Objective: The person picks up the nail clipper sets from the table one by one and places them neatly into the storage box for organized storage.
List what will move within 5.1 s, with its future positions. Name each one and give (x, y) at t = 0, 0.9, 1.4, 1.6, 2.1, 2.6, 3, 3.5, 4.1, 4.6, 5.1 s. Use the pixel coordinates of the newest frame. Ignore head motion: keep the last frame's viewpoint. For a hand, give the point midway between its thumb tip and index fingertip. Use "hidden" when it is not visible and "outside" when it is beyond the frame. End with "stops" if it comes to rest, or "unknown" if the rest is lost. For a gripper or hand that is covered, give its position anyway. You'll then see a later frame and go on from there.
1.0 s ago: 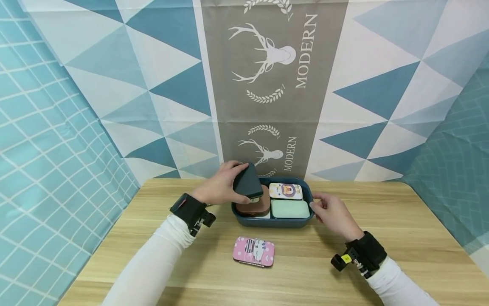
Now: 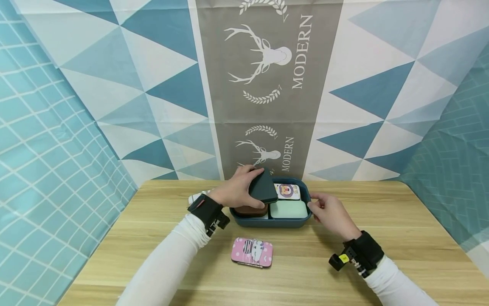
dark green rectangular case: (263, 186) (276, 189) (282, 191) (285, 192) (291, 196) (293, 198) (294, 200) (294, 199) (293, 198) stops
left hand: (260, 187) (274, 190) (280, 191) (283, 193) (289, 196) (292, 199) (293, 201) (293, 200) (291, 199) (288, 196) (286, 192)

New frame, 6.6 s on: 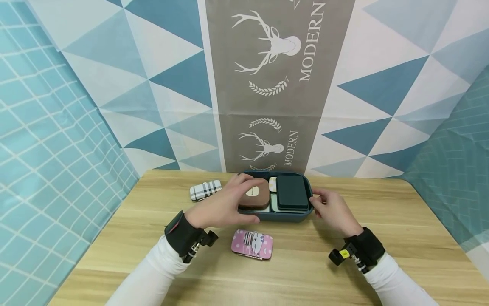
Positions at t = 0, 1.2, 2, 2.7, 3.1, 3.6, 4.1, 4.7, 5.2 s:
left hand: (259, 202) (252, 231) (251, 242) (250, 248) (250, 248) stops

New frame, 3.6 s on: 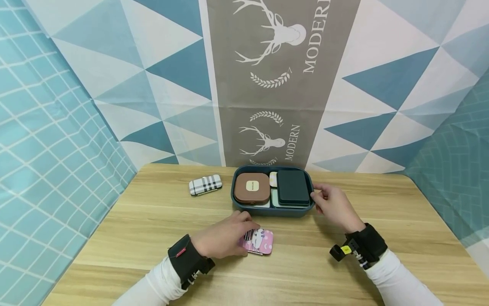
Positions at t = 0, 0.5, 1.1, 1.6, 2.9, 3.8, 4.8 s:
pink cartoon nail clipper case: (253, 241) (253, 240) (254, 240) (254, 237) (247, 221) (247, 208) (252, 195)
left hand: (249, 244) (249, 243) (251, 244) (250, 240) (243, 224) (243, 211) (245, 197)

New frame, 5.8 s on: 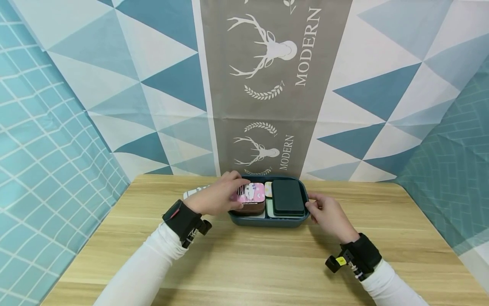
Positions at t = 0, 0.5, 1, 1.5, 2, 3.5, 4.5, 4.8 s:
pink cartoon nail clipper case: (248, 193) (250, 189) (252, 186) stops
left hand: (242, 195) (245, 191) (246, 188) stops

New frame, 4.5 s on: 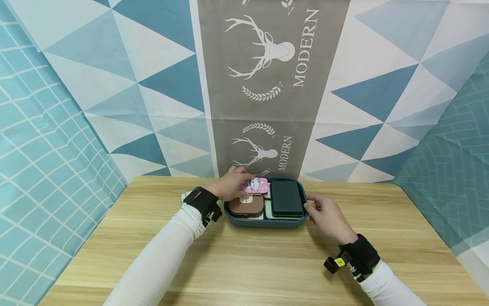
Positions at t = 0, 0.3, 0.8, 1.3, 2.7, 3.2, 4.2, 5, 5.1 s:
left hand: (247, 187) (247, 187) (247, 186) (247, 186) (241, 181) (228, 180) (213, 183) (204, 189) (203, 190)

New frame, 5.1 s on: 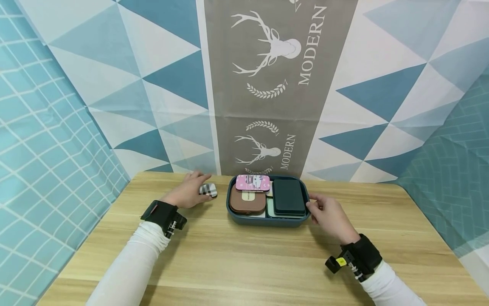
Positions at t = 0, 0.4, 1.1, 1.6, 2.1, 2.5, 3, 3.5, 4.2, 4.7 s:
left hand: (205, 187) (203, 190) (201, 192) stops

